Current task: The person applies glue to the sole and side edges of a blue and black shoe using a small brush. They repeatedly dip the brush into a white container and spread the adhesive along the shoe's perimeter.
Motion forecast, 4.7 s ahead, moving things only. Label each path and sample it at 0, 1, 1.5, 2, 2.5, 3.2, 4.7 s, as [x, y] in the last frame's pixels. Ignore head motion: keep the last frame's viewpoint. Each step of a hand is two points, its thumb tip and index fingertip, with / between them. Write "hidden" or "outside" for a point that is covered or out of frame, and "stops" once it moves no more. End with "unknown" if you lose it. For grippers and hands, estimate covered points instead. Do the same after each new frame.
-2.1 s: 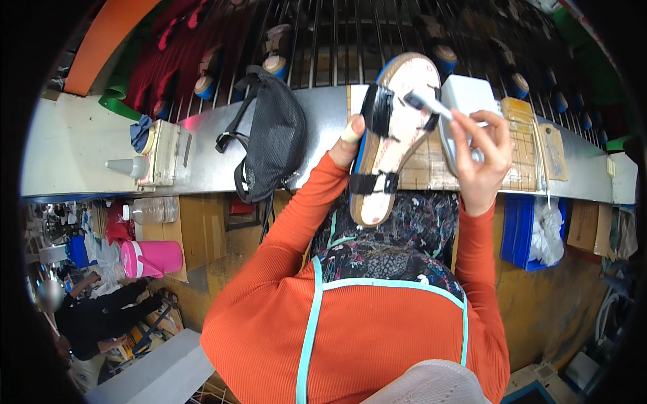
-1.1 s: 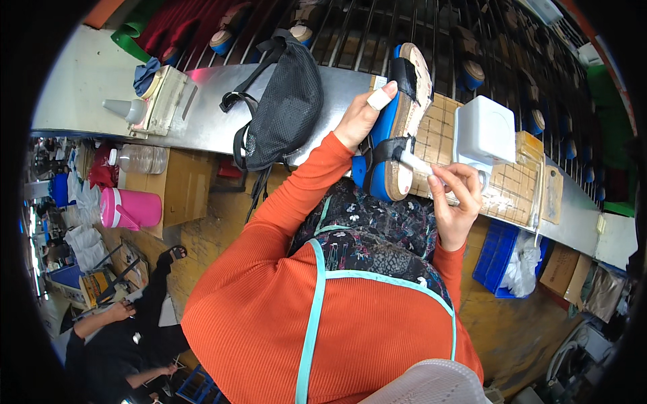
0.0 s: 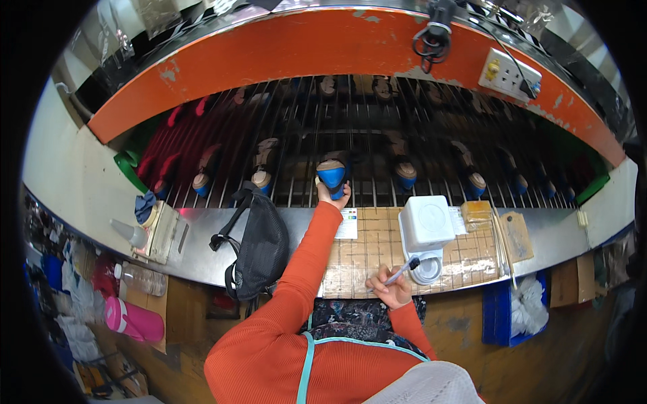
small white glue brush: [401, 272] [393, 273] [390, 254] hidden hidden [449, 241] [441, 259]
black-strap sandal on blue last: [333, 174] [308, 169] stops
black-strap sandal on blue last: [403, 167] [403, 167] [403, 167] [396, 168] [396, 165] [369, 260] [373, 271]
left hand: [316, 175]/[339, 175] [287, 179]/[298, 172] [297, 180]/[296, 177] [348, 191]/[368, 189] [355, 189]/[375, 186] [351, 260]/[379, 234] [373, 255]/[370, 242]
right hand: [400, 277]/[394, 273] [393, 276]/[383, 276] [391, 259]/[379, 270] [380, 181]/[391, 172] [391, 172]/[411, 154] [428, 264]/[441, 254] [448, 272]/[453, 269]

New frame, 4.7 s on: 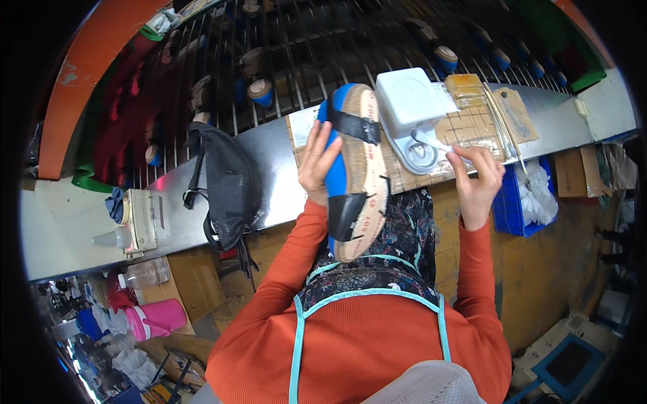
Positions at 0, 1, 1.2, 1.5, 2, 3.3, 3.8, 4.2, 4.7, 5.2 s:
small white glue brush: [437, 143] [384, 118] [382, 131] [394, 121] [387, 144] [385, 138] [384, 150] [386, 170] [383, 188] [369, 168]
black-strap sandal on blue last: [354, 172] [350, 169] [350, 173] [353, 174] [354, 173] [348, 161] [346, 162] [342, 158] [337, 154] [307, 147]
left hand: [350, 152]/[341, 138] [345, 167]/[341, 160] [345, 168]/[342, 161] [348, 169]/[346, 164] [354, 171]/[350, 160] [340, 151]/[347, 144] [337, 149]/[341, 142] [335, 144]/[335, 134] [336, 138]/[329, 125] [294, 124]/[285, 105]
right hand: [448, 158]/[453, 154] [401, 132]/[403, 117] [403, 143]/[403, 128] [411, 135]/[413, 121] [408, 153]/[408, 140] [408, 151]/[411, 135] [404, 156]/[403, 144] [404, 175]/[403, 162] [405, 193]/[404, 180] [389, 177]/[388, 166]

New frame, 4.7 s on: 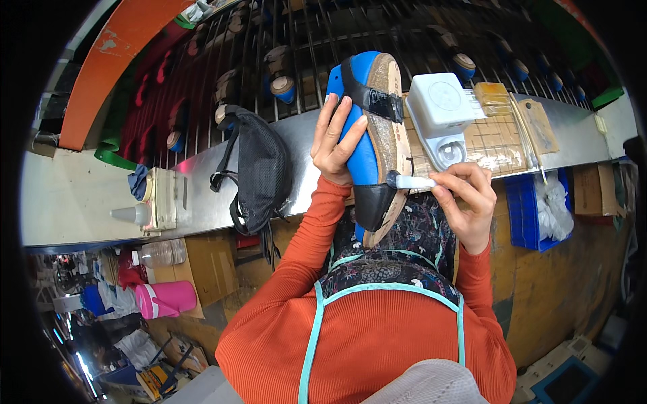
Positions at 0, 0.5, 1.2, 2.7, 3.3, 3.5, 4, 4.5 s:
small white glue brush: [414, 182] [403, 161] [419, 144] [409, 166] [412, 142] [411, 169] [401, 150] [406, 157]
black-strap sandal on blue last: [372, 146] [341, 140] [363, 128] [364, 119] [365, 117] [361, 119] [352, 120] [358, 117]
left hand: [372, 130]/[369, 117] [329, 116]/[321, 97] [342, 115]/[326, 99] [356, 105]/[344, 83] [358, 104]/[341, 76] [350, 111]/[336, 83] [343, 114]/[330, 87] [353, 114]/[336, 86]
right hand: [435, 188]/[435, 175] [422, 170]/[420, 161] [433, 160]/[432, 153] [421, 175]/[423, 163] [427, 156]/[428, 144] [424, 176]/[422, 165] [418, 164]/[421, 152] [417, 167]/[419, 154]

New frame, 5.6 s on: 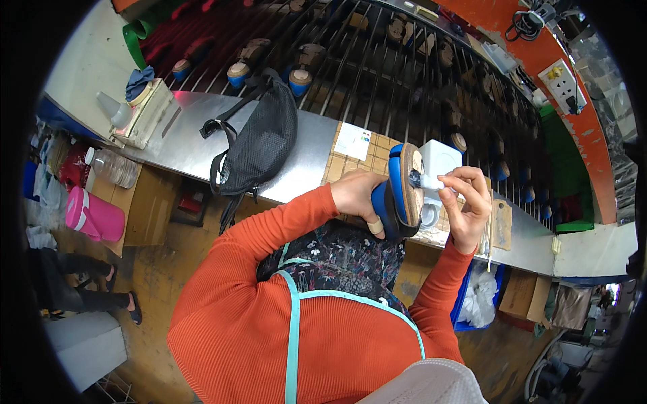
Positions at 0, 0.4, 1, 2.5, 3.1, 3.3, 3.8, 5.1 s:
small white glue brush: [431, 182] [420, 202] [416, 196] [425, 205] [417, 174] [420, 169] [412, 184] [394, 187]
black-strap sandal on blue last: [400, 192] [393, 210] [390, 227] [382, 203] [379, 200] [380, 198] [379, 192] [364, 187]
left hand: [375, 237]/[388, 198] [369, 259]/[391, 232] [364, 270]/[398, 250] [372, 170]/[393, 189] [380, 187]/[382, 182] [379, 188]/[381, 179] [377, 165]/[384, 182] [361, 153]/[370, 177]
right hand: [437, 188]/[440, 176] [425, 206]/[427, 195] [423, 201]/[425, 190] [431, 219]/[438, 209] [423, 190]/[430, 181] [426, 184]/[433, 175] [422, 196]/[427, 185] [403, 200]/[408, 189]

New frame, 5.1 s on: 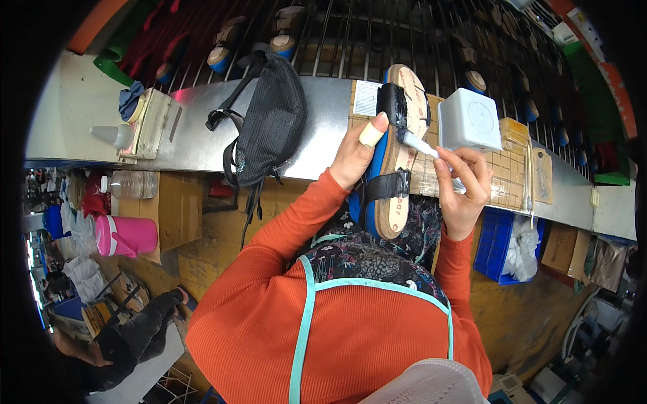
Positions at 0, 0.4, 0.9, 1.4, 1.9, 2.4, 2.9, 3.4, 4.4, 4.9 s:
small white glue brush: [424, 147] [416, 166] [415, 178] [439, 147] [413, 182] [408, 162] [413, 177] [407, 190] [388, 203] [427, 138]
black-strap sandal on blue last: [390, 151] [392, 144] [394, 136] [403, 139] [378, 127] [375, 124] [380, 136] [385, 173] [395, 221] [394, 158]
left hand: [379, 114]/[395, 137] [377, 102]/[397, 114] [380, 93]/[401, 101] [387, 87]/[412, 102] [364, 84]/[380, 97] [365, 84]/[376, 100] [374, 79]/[394, 96] [391, 117]/[419, 138] [419, 196]/[435, 244] [375, 102]/[428, 128]
right hand: [435, 162]/[440, 149] [431, 178]/[435, 168] [432, 189]/[436, 177] [448, 165]/[452, 156] [426, 194]/[429, 183] [426, 176]/[429, 163] [428, 184]/[429, 173] [426, 186]/[419, 174] [407, 188]/[397, 179] [456, 153]/[452, 137]

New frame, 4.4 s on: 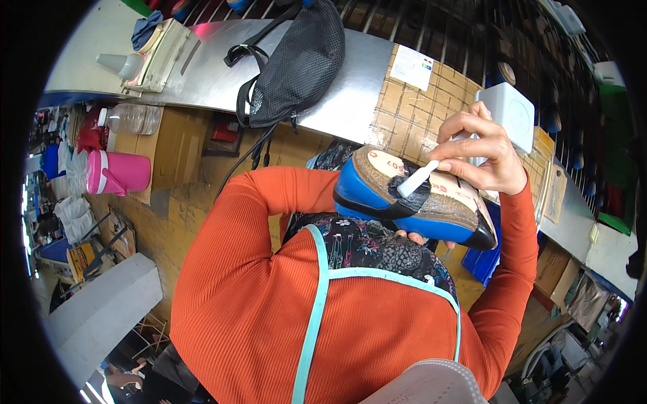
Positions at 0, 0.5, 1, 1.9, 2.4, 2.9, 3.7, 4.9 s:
small white glue brush: [418, 179] [474, 122] [470, 96] [459, 146] [460, 148] [546, 128] hidden [493, 170]
black-strap sandal on blue last: [414, 199] [430, 133] [432, 100] [393, 25] [407, 5] [407, 5] [407, 5] hidden
black-strap sandal on blue last: [504, 72] [504, 72] [504, 72] [504, 72] [504, 72] [504, 72] [506, 59] [380, 62]
left hand: [444, 180]/[449, 233] [421, 70]/[470, 112] [390, 48]/[442, 81] [365, 8]/[401, 27] [366, 6]/[375, 25] [430, 42]/[453, 50] [443, 47]/[466, 59] [401, 134]/[346, 7]
right hand: [440, 168]/[433, 155] [497, 146]/[501, 129] [484, 125]/[492, 114] [456, 149]/[453, 149] [458, 154]/[449, 145] [544, 136]/[520, 145] [509, 52]/[516, 59] [499, 187]/[503, 185]

